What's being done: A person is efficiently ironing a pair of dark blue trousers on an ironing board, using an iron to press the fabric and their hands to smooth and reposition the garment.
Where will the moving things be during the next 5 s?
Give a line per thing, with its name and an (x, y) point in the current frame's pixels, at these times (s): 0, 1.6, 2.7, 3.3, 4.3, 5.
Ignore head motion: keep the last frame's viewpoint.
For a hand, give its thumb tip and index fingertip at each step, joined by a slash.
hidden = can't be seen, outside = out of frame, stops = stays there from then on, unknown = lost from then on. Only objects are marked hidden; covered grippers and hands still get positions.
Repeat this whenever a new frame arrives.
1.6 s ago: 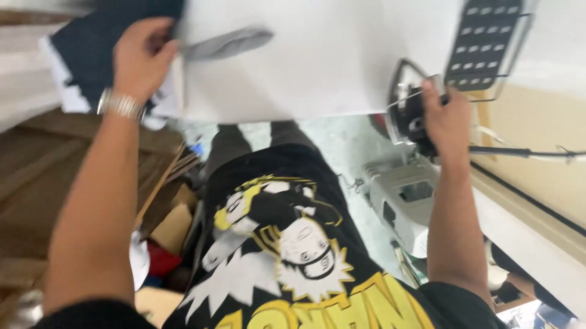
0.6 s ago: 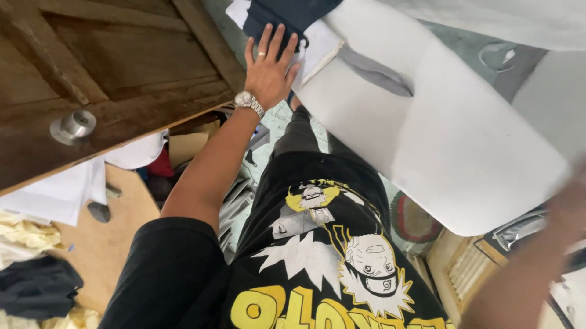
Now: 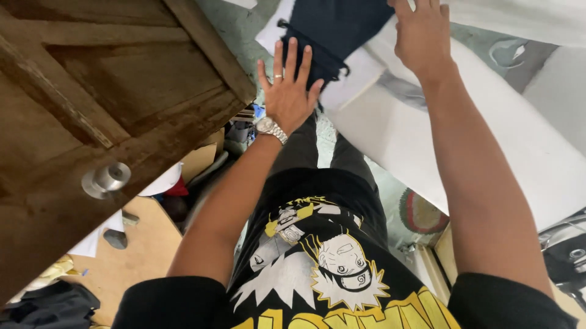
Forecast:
dark blue trousers: (334, 27) outside outside (553, 268) (478, 163) (397, 105)

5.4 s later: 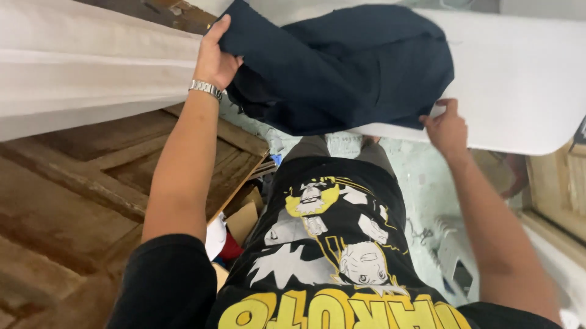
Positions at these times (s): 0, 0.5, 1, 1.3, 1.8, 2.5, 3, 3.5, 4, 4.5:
dark blue trousers: (339, 71) (339, 65) (359, 76) (417, 144) (419, 63) (422, 70) (424, 74) (423, 74) (439, 61) (445, 49)
left hand: (230, 18)/(236, 18) (275, 46)/(263, 43) (251, 78)/(242, 74) (238, 67)/(215, 38) (359, 70)/(341, 41) (353, 111)/(342, 103) (377, 76)/(366, 48) (368, 30)/(361, 4) (401, 75)/(402, 49) (349, 77)/(341, 50)
right hand: (423, 118)/(439, 107) (424, 106)/(433, 106) (486, 125)/(499, 112) outside (500, 89)/(513, 85) (512, 129)/(512, 108) (484, 187)/(492, 193) (503, 38)/(552, 14) (521, 55)/(538, 37) (511, 91)/(550, 65)

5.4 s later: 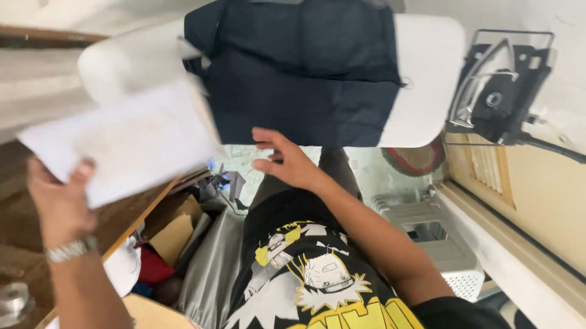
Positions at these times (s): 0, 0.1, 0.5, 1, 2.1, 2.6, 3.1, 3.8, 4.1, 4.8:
dark blue trousers: (298, 75) (298, 75) (290, 81) (305, 81) (268, 81) (275, 81) (280, 86) (274, 87) (283, 94) (295, 93)
white padded pressing board: (128, 142) (209, 141) (496, 141) (382, 94) (385, 77) stops
left hand: (90, 160)/(63, 149) (172, 159)/(134, 131) (375, 146)/(370, 123) (370, 161)/(365, 147) (324, 124)/(317, 82) (291, 95)/(294, 86) (258, 88)/(264, 80) (343, 115)/(348, 94) (346, 111)/(351, 93) (306, 114)/(291, 82)
right hand: (255, 164)/(255, 132) (308, 158)/(287, 122) (516, 162)/(534, 155) (371, 111)/(376, 107) (373, 79)/(386, 69) (362, 108)/(368, 88) (368, 99)/(369, 100) (354, 58)/(373, 60) (384, 87)/(371, 94) (365, 123)/(364, 104)

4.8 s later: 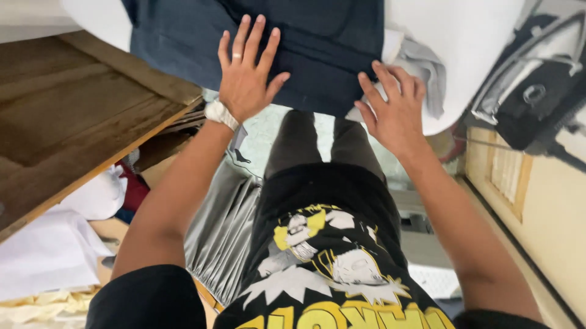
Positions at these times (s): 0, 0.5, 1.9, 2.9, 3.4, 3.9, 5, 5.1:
dark blue trousers: (275, 44) (253, 40) (269, 57) (252, 59) (247, 51) (234, 55) (236, 54) (230, 44)
black and chrome steam iron: (533, 82) (533, 82) (539, 82) (390, 88) (379, 85) (369, 75) (289, 35) (290, 34)
left hand: (292, 73)/(279, 30) (334, 88)/(329, 53) (372, 100)/(375, 68) (328, 86)/(321, 52) (316, 81)/(310, 48) (298, 74)/(288, 41) (229, 62)/(221, 20) (207, 52)/(198, 17)
right hand: (357, 98)/(360, 75) (374, 61)/(377, 52) outside (355, 108)/(395, 99) (343, 105)/(384, 101) (325, 95)/(368, 90) (235, 53)/(286, 45) (236, 55)/(280, 33)

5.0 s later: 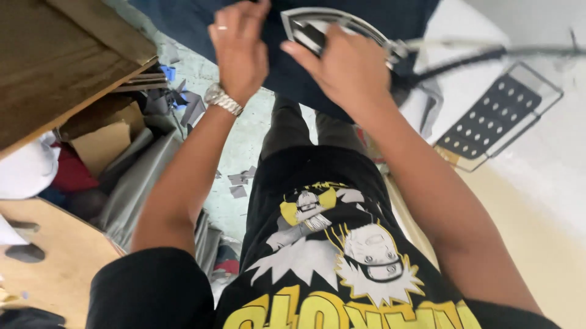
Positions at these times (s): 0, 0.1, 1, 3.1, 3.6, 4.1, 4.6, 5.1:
dark blue trousers: (270, 41) (277, 33) (283, 46) hidden hidden hidden (294, 1) (278, 27)
black and chrome steam iron: (337, 41) (338, 40) (410, 113) (409, 115) (392, 104) (410, 95) (446, 100) (385, 89)
left hand: (258, 46)/(266, 1) (246, 33)/outside (341, 84)/(344, 51) unknown
right hand: (286, 47)/(332, 49) (288, 50)/(329, 36) (381, 125)/(398, 122) (383, 121)/(398, 125) (372, 104)/(375, 118) (422, 83)/(411, 113) (451, 85)/(449, 115) (351, 103)/(384, 98)

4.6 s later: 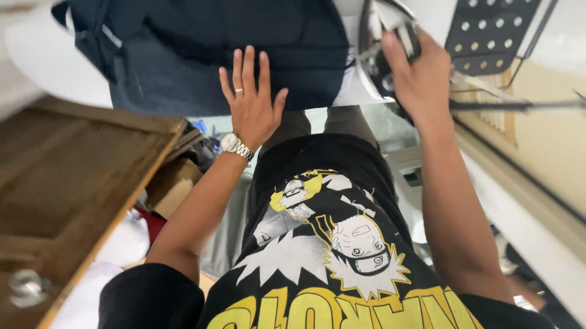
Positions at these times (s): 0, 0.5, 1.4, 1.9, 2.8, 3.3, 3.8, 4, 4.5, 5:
dark blue trousers: (211, 50) (216, 74) (215, 60) (215, 70) (216, 79) (220, 81) (201, 87) (210, 87) (219, 89) (218, 84)
black and chrome steam iron: (392, 50) (328, 72) (398, 103) (394, 96) (344, 77) (329, 71) (289, 71) (319, 70) (271, 64) (327, 70)
left hand: (287, 87)/(265, 54) (272, 85)/(250, 60) (336, 82)/(356, 32) (335, 86)/(354, 35) (279, 91)/(261, 65) (257, 85)/(241, 62) (217, 83)/(225, 59) (230, 80)/(230, 58) (195, 100)/(192, 77) (262, 85)/(252, 62)
right hand: (386, 35)/(408, 62) (301, 103)/(336, 79) (382, 122)/(410, 124) (374, 114)/(407, 115) (321, 106)/(357, 91) (298, 104)/(329, 80) (248, 106)/(283, 81) (279, 104)/(314, 79) (233, 96)/(270, 70) (299, 101)/(333, 79)

